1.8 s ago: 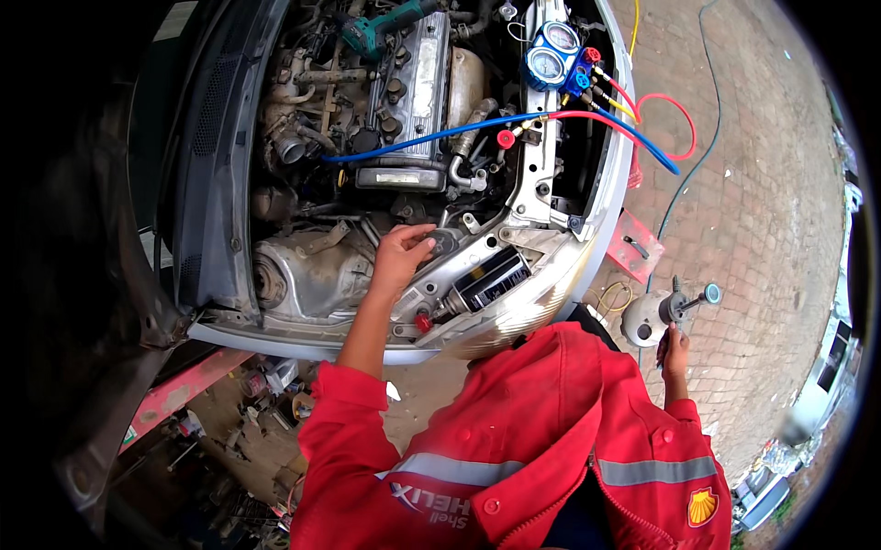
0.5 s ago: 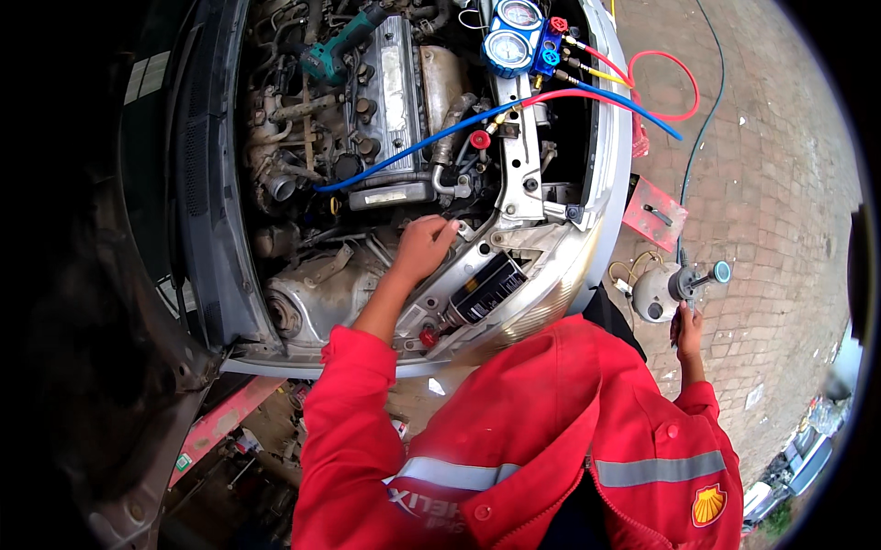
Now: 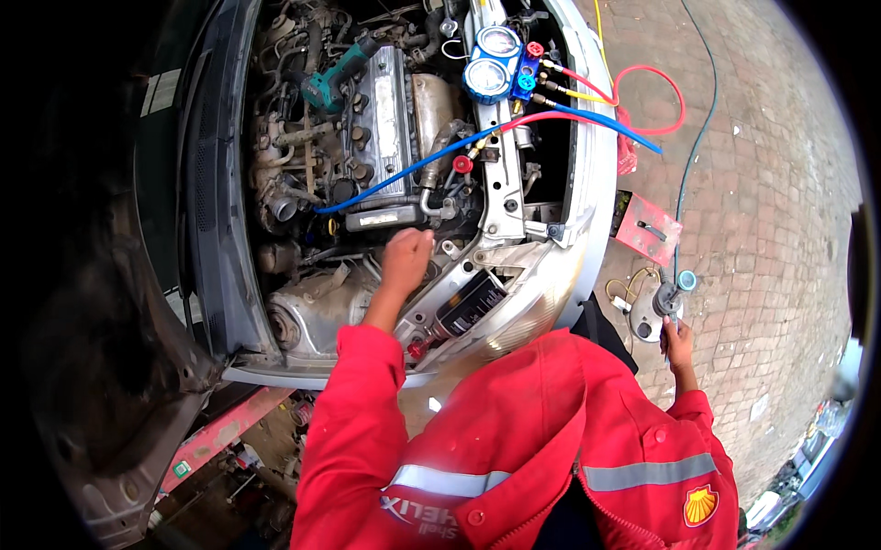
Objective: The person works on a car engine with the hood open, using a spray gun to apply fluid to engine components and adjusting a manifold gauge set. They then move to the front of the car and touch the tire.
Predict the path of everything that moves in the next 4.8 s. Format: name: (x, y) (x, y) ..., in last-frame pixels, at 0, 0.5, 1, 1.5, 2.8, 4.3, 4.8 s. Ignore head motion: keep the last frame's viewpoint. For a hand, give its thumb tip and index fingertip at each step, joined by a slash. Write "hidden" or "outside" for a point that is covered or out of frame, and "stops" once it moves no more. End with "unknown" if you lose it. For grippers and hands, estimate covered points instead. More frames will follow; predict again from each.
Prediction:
white pump sprayer bottle with grey head and teal plunger: (659, 307) (638, 283) (620, 265) (612, 260) (592, 260) stops
left hand: (428, 233)/(424, 245) (334, 328)/(334, 327) (341, 341)/(338, 337) (337, 341)/(339, 345) (339, 344)/(344, 355) (437, 232)/(446, 228) (436, 247)/(448, 245)
right hand: (667, 316)/(665, 332) (659, 292)/(654, 312) (648, 271)/(639, 296) (635, 265)/(634, 297) (618, 257)/(631, 288) (616, 267)/(630, 295) (619, 271)/(631, 299)

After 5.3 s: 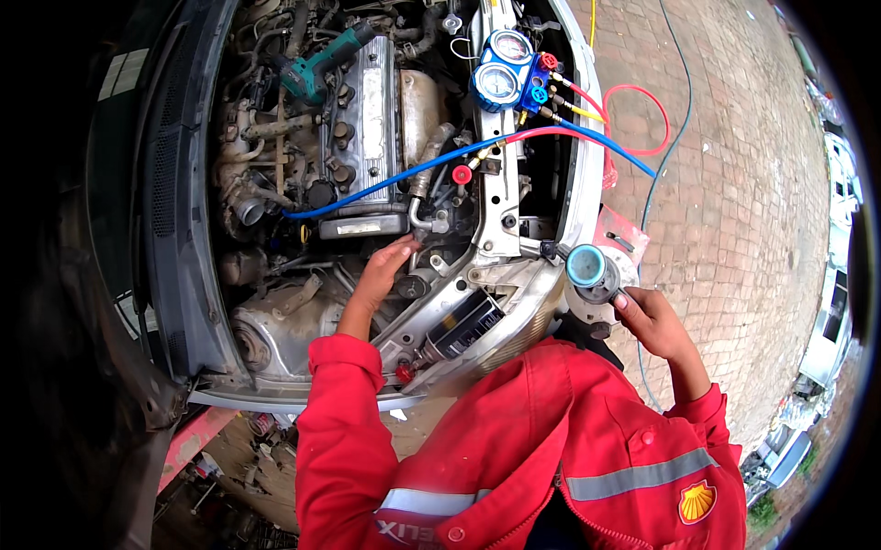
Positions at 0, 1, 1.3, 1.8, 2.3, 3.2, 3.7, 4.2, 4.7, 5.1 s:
white pump sprayer bottle with grey head and teal plunger: (593, 285) (595, 283) (597, 287) (593, 286) (588, 297) (631, 249) (616, 218) (632, 217) (626, 213) (617, 195)
left hand: (410, 250)/(420, 244) (415, 248)/(420, 238) (369, 287)/(367, 266) (321, 361)/(319, 358) (317, 363)/(319, 369) (314, 363)/(317, 374) (307, 366)/(309, 373) (299, 365)/(305, 379) stops
right hand: (618, 297)/(624, 319) (617, 293)/(625, 318) (620, 294)/(627, 319) (622, 291)/(623, 315) (620, 300)/(618, 322) (697, 282)/(671, 287) (682, 257)/(645, 251) (699, 252)/(664, 239) (703, 249)/(671, 219) (698, 221)/(663, 216)

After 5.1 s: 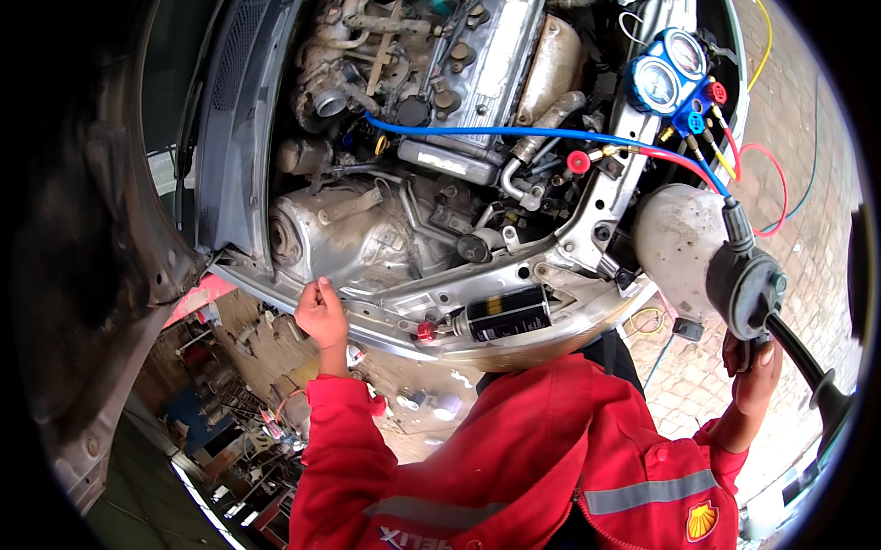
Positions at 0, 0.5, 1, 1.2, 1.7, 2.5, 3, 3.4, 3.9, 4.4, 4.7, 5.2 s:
white pump sprayer bottle with grey head and teal plunger: (719, 268) (716, 246) (722, 244) (719, 244) (714, 243) (711, 245) (700, 237) (677, 222) (623, 305) (605, 297) (602, 294) (595, 295)
right hand: (770, 352)/(744, 316) (782, 310)/(748, 321) (790, 303)/(749, 323) (784, 306)/(745, 323) (781, 301)/(741, 324) (771, 318)/(741, 293) (756, 310)/(725, 301) (731, 303)/(694, 309) (647, 294)/(645, 343) (605, 263)/(616, 311) (597, 265)/(609, 308) (590, 264)/(605, 312)

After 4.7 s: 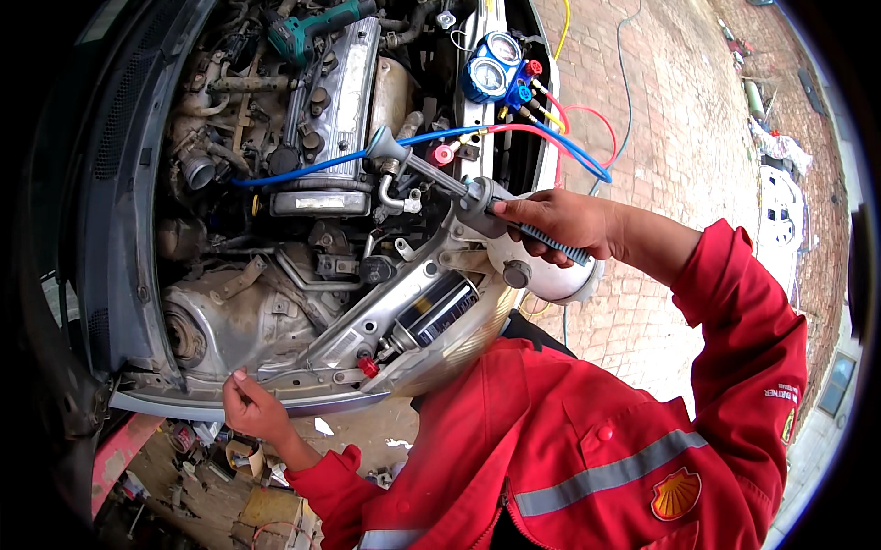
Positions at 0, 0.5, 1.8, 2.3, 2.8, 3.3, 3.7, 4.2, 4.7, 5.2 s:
white pump sprayer bottle with grey head and teal plunger: (509, 231) (506, 229) (496, 209) (496, 208) (502, 211) (511, 209) (523, 212) (577, 241) (590, 260) (584, 271)
right hand: (496, 207)/(519, 243) (492, 203)/(520, 241) (487, 176)/(515, 217) (489, 175)/(519, 218) (494, 176)/(524, 220) (516, 162)/(539, 221) (546, 173)/(564, 233) (621, 235)/(608, 282) (624, 273)/(599, 302) (619, 282)/(593, 310)

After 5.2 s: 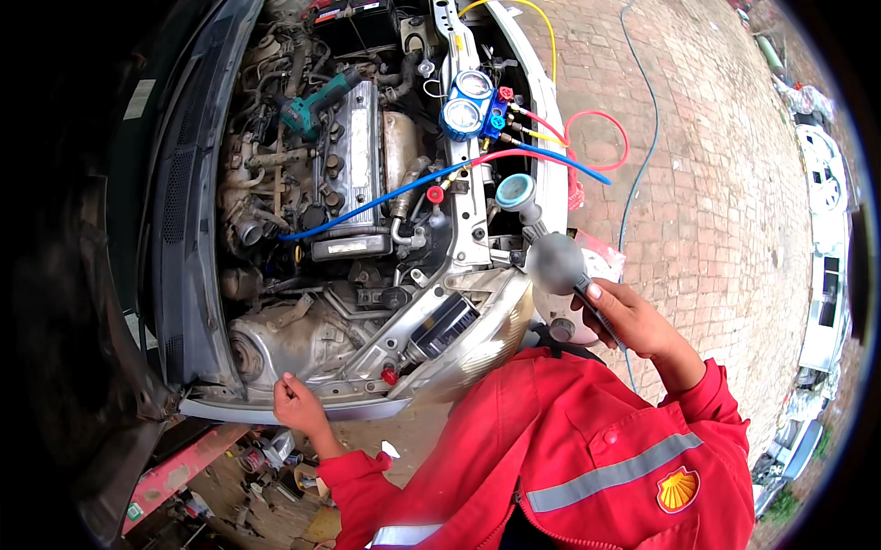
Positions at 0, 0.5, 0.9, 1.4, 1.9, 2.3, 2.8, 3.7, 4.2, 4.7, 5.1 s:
white pump sprayer bottle with grey head and teal plunger: (562, 278) (563, 275) (561, 272) (568, 273) (578, 258) (568, 238) (560, 232) (554, 238) (554, 221) (549, 224) (553, 218)
right hand: (593, 283)/(580, 314) (596, 279)/(580, 308) (595, 278)/(585, 302) (599, 272)/(588, 300) (591, 246)/(588, 273) (570, 219)/(575, 247) (561, 212)/(569, 242) (555, 219)/(565, 249) (556, 204)/(567, 234) (552, 206)/(564, 235) (554, 197)/(566, 228)

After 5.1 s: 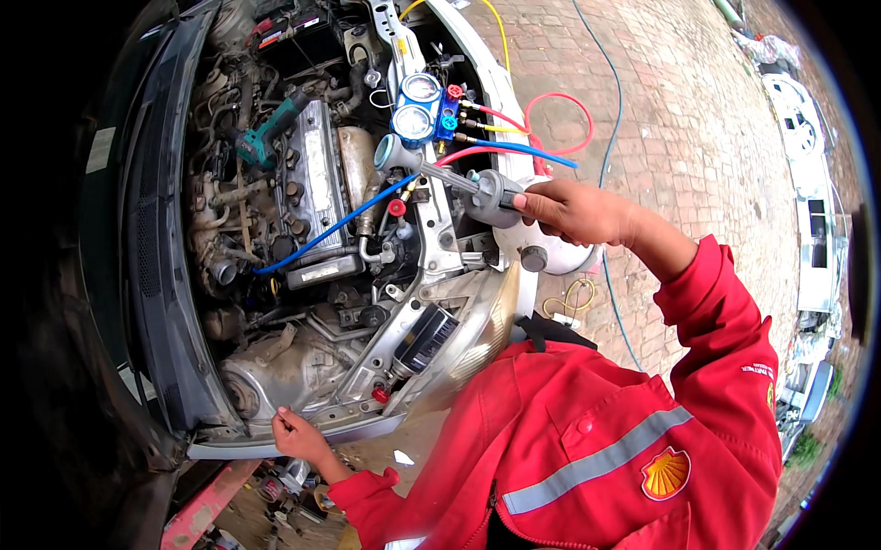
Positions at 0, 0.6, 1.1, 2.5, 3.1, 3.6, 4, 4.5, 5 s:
white pump sprayer bottle with grey head and teal plunger: (518, 217) (517, 212) (522, 209) (424, 260) (409, 258) (394, 264) (375, 253) (380, 244) (402, 269)
right hand: (514, 197)/(533, 225) (515, 192)/(536, 218) (524, 187)/(541, 219) (391, 255)/(448, 252) (378, 256)/(429, 250) (360, 258)/(413, 251) (341, 243)/(393, 240) (344, 234)/(399, 230) (371, 265)/(425, 258)

